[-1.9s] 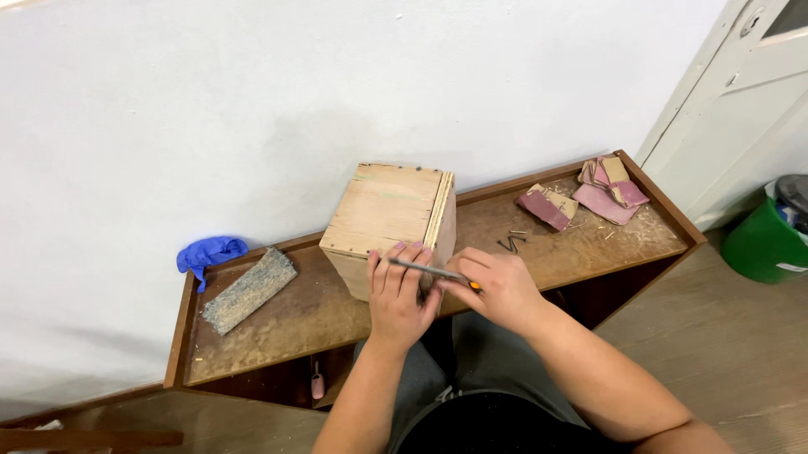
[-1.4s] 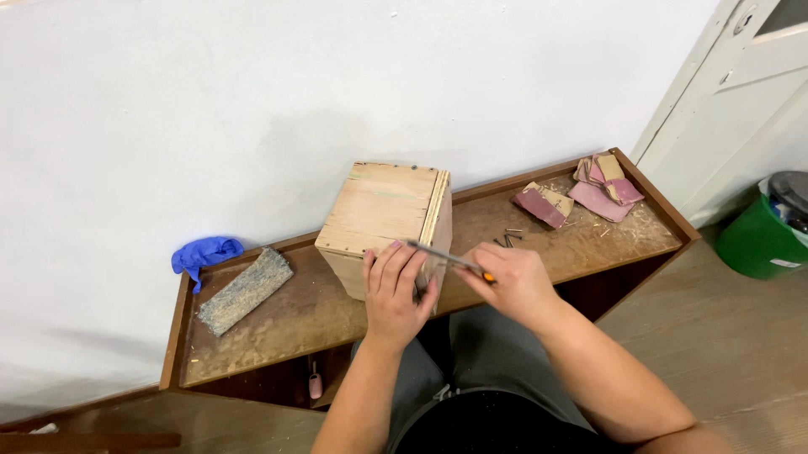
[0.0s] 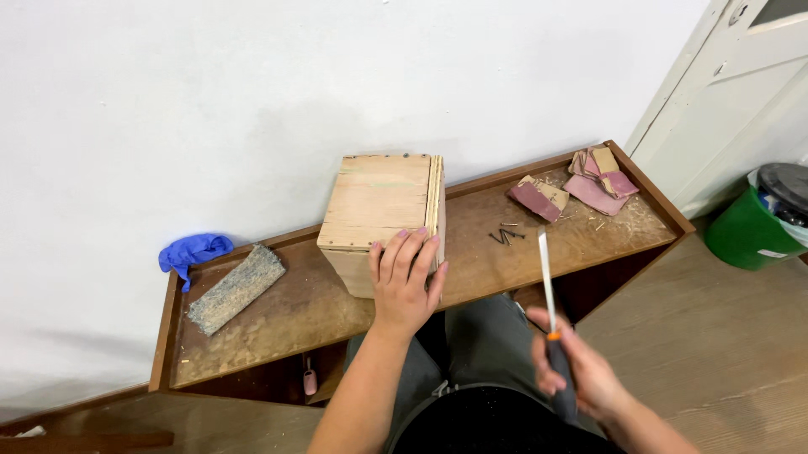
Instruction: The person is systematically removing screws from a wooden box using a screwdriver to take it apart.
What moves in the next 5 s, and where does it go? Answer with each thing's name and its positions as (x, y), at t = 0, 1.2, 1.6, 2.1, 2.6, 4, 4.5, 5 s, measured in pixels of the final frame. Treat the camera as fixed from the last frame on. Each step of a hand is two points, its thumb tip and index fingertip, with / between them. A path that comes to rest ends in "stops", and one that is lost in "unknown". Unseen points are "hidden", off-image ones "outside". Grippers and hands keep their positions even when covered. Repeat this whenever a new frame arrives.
screwdriver with gray and orange handle: (552, 325) (544, 285) stops
left hand: (442, 258)/(436, 239) (442, 264)/(438, 239) (458, 262)/(464, 254) (459, 259)/(448, 264) stops
right hand: (560, 330)/(533, 312) (546, 300)/(548, 301) (558, 279)/(547, 264) (597, 288)/(596, 297) (604, 296)/(597, 271) (605, 303)/(594, 285) (614, 293)/(600, 288) (607, 305)/(596, 289)

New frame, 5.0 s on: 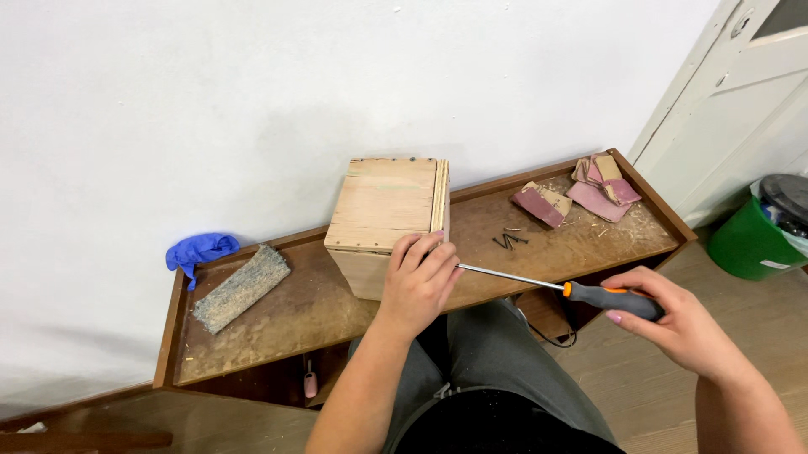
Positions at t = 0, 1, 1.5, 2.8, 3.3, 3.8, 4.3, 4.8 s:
screwdriver with gray and orange handle: (555, 288) (591, 275) (660, 265) (538, 309) (534, 309) (534, 308) (536, 304) (538, 295)
left hand: (461, 260)/(452, 263) (478, 263)/(481, 271) (494, 254)/(503, 253) (416, 264)/(413, 234) (414, 265)/(412, 235) stops
right hand: (612, 310)/(601, 294) (639, 312)/(639, 289) (696, 315)/(707, 298) (582, 318)/(568, 317) (575, 313)/(562, 317) (575, 311)/(564, 321) (570, 325)/(571, 309) (578, 311)/(580, 295)

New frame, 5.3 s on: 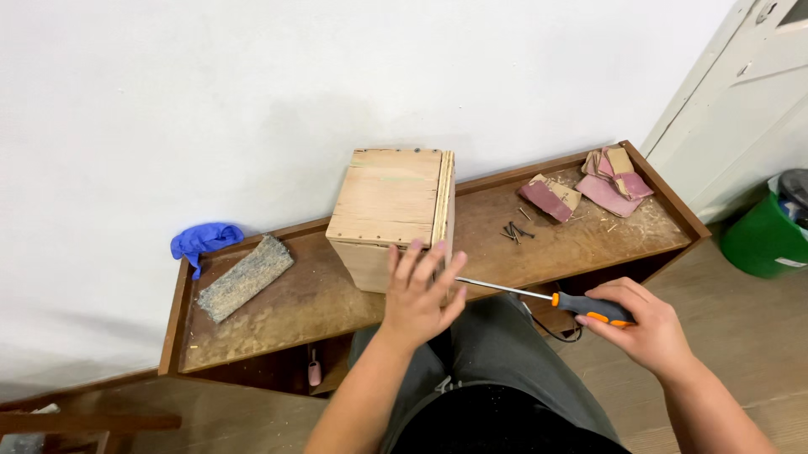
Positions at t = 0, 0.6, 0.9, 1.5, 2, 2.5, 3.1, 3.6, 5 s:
screwdriver with gray and orange handle: (545, 296) (546, 294) (545, 299) (548, 294) (545, 295) (545, 300) (549, 293) (550, 295) (577, 299)
left hand: (462, 279)/(454, 250) (467, 280)/(462, 277) (465, 278)/(460, 277) (464, 278)/(460, 276) (463, 277)/(459, 275) (463, 277)/(458, 276) (462, 277)/(457, 276) (463, 275)/(457, 273) (458, 267)/(461, 262)
right hand: (581, 318)/(589, 297) (598, 319)/(594, 300) (594, 327)/(596, 298) (605, 317)/(605, 309) (608, 314)/(601, 298) (606, 310)/(594, 309) (609, 318)/(602, 300) (602, 326)/(600, 293) (625, 323)/(617, 302)

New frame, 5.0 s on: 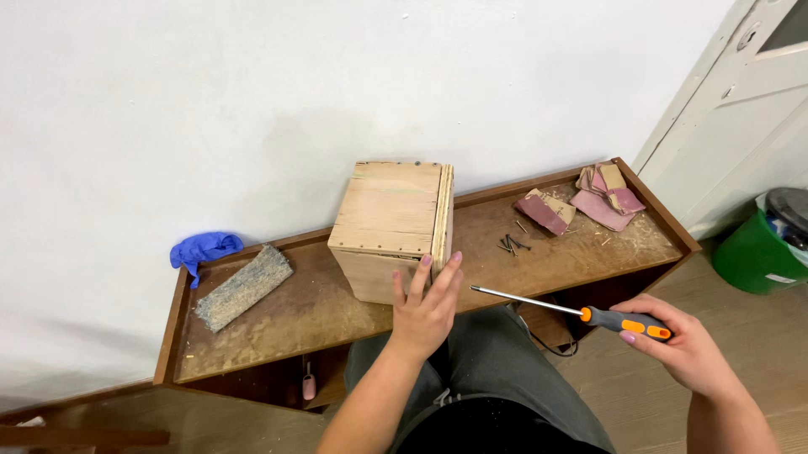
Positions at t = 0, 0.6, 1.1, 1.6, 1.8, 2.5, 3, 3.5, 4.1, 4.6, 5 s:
screwdriver with gray and orange handle: (576, 311) (559, 311) (461, 335) (407, 291) (415, 288) (421, 284) (428, 288) (440, 293) (439, 290) (438, 288) (456, 274)
plywood box: (393, 230) (395, 230) (395, 230) (395, 230) (397, 231) (397, 231) (396, 232) (397, 232) (396, 231) (396, 229) (408, 221)
long metal screw: hidden hidden hidden (450, 281) (450, 288) (453, 286) (456, 287) hidden hidden (456, 288) (469, 269)
left hand: (459, 278)/(462, 273) (449, 280)/(456, 285) (481, 335)/(498, 325) (415, 284)/(428, 315) (423, 278)/(431, 308) (430, 275)/(434, 300) (438, 277)/(442, 303) (457, 287)/(441, 304) (453, 284)/(437, 301) (450, 280)/(436, 297) (467, 267)/(453, 283)
right hand: (622, 336)/(615, 315) (602, 334)/(584, 321) (511, 346)/(493, 329) (449, 277)/(453, 296) (453, 288)/(456, 293) (456, 287)/(456, 284) (462, 291)/(462, 291) (462, 291)/(463, 289) (462, 288)/(465, 292) (460, 291)/(465, 285) (473, 269)/(472, 262)

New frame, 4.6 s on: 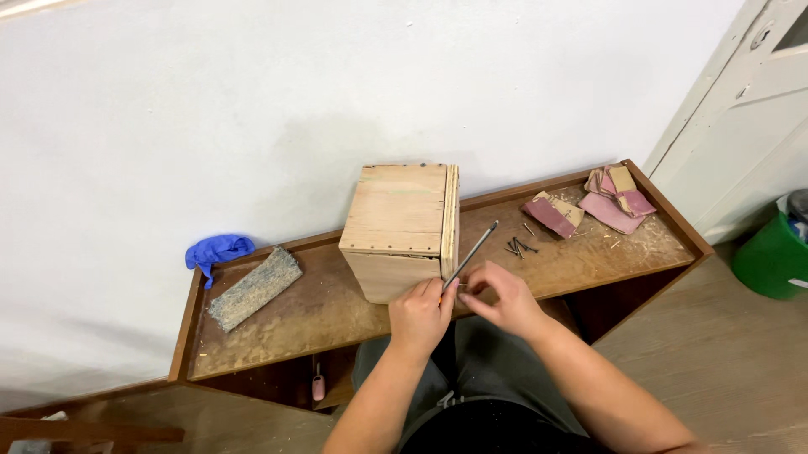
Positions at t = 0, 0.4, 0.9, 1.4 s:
screwdriver with gray and orange handle: (442, 290) (460, 276) (457, 273) (466, 296)
plywood box: (400, 232) (412, 223) stops
long metal screw: (461, 290) (473, 271) (488, 248) (523, 245)
left hand: (454, 282)/(440, 299) (471, 269)/(457, 285) (470, 268)/(457, 279) (482, 288)/(474, 312)
right hand: (464, 293)/(469, 287) (478, 271)/(476, 265) (492, 256)/(494, 247) (532, 247)/(535, 235)

